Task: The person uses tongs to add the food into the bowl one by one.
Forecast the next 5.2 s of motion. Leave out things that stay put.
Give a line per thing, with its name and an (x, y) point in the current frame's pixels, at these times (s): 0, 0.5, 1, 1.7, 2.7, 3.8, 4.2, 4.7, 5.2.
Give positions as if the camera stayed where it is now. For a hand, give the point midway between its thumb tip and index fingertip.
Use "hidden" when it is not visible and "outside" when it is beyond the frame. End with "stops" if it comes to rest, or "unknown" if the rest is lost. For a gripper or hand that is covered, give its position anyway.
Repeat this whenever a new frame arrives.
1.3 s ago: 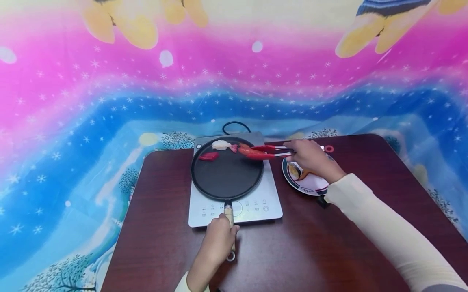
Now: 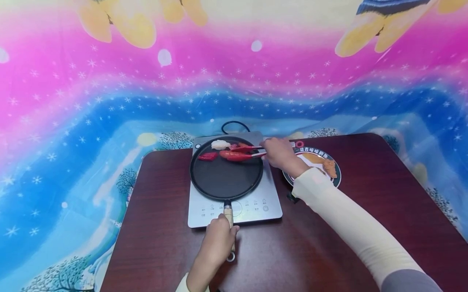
red tongs: (260, 150) (258, 151) (257, 151) (257, 152) (301, 152) (345, 172) (343, 172) stops
right hand: (264, 152) (263, 152) (262, 152) (263, 151) (310, 153) (355, 174) (350, 174) stops

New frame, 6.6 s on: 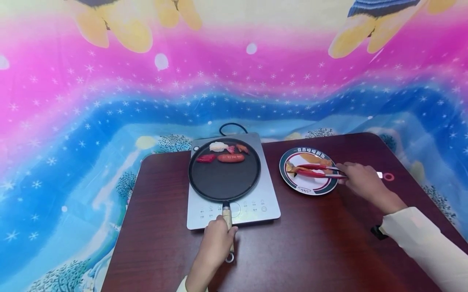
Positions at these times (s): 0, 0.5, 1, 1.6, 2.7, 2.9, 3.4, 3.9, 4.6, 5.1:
red tongs: (331, 172) (326, 168) (312, 163) (290, 158) (246, 162) (240, 162) (231, 160) stops
chicken wing: (300, 170) (296, 167) (281, 161) (258, 159) (219, 168) (214, 168) (210, 167) stops
right hand: (341, 174) (335, 169) (321, 164) (299, 157) (254, 161) (249, 160) (242, 155) stops

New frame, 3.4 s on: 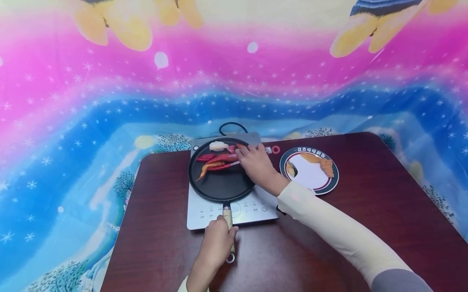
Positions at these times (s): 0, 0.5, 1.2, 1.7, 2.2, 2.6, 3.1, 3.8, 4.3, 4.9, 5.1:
red tongs: (232, 160) (229, 160) (228, 160) (229, 160) (233, 162) (235, 162) (251, 155) (309, 167) (313, 178) (317, 180) (318, 180)
right hand: (242, 155) (240, 155) (238, 155) (240, 157) (241, 160) (242, 160) (258, 157) (313, 171) (322, 181) (326, 187) (326, 185)

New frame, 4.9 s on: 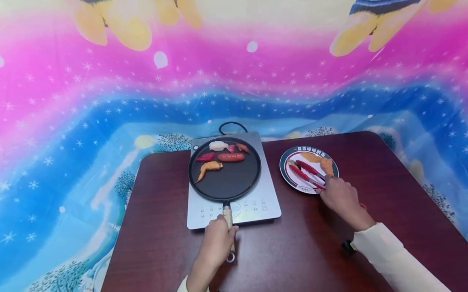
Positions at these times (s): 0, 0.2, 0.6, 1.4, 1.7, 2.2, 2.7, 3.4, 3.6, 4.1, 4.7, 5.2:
red tongs: (317, 179) (318, 179) (319, 179) (310, 172) (294, 169) (276, 168) (266, 170) (265, 170) (265, 171) (265, 171) (285, 167) (315, 169)
yellowish mussel: (294, 166) (294, 166) (294, 166) (281, 159) (264, 160) (245, 162) (237, 168) stops
right hand: (326, 186) (326, 184) (327, 183) (318, 176) (303, 173) (283, 172) (274, 172) (273, 173) (272, 173) (273, 174) (291, 172) (322, 174)

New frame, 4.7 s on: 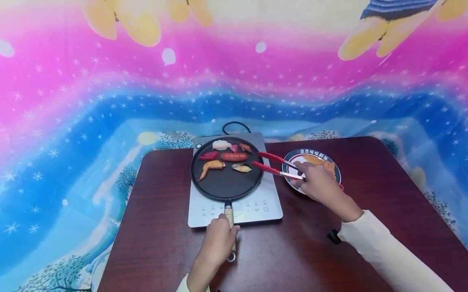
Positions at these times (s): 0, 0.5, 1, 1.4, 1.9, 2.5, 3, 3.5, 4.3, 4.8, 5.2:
red tongs: (289, 169) (318, 172) (347, 179) (349, 186) (350, 188) (349, 187) (344, 183) (325, 177) (281, 174) (262, 180) (248, 183)
breaded chicken drumstick: (330, 168) (330, 168) (330, 168) (330, 168) (330, 168) (327, 169) (320, 164) (299, 159) (253, 160) (235, 168) (222, 173)
right hand: (295, 174) (325, 177) (354, 187) (356, 194) (355, 196) (353, 196) (347, 188) (329, 180) (285, 184) (266, 185) (252, 187)

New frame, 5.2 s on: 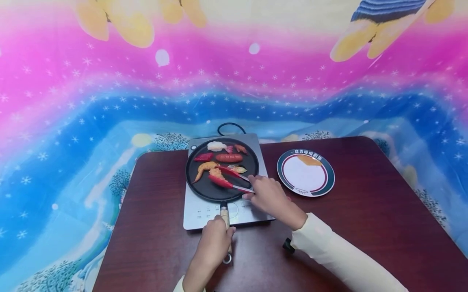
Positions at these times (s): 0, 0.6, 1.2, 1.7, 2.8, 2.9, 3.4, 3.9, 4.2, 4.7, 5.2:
red tongs: (244, 184) (236, 188) (235, 189) (235, 189) (324, 171) (330, 170) (336, 170) (334, 175) stops
breaded chicken drumstick: (217, 174) (210, 181) stops
right hand: (247, 188) (239, 191) (238, 193) (239, 193) (332, 174) (337, 174) (344, 174) (342, 178) (341, 179) (341, 182) (337, 180)

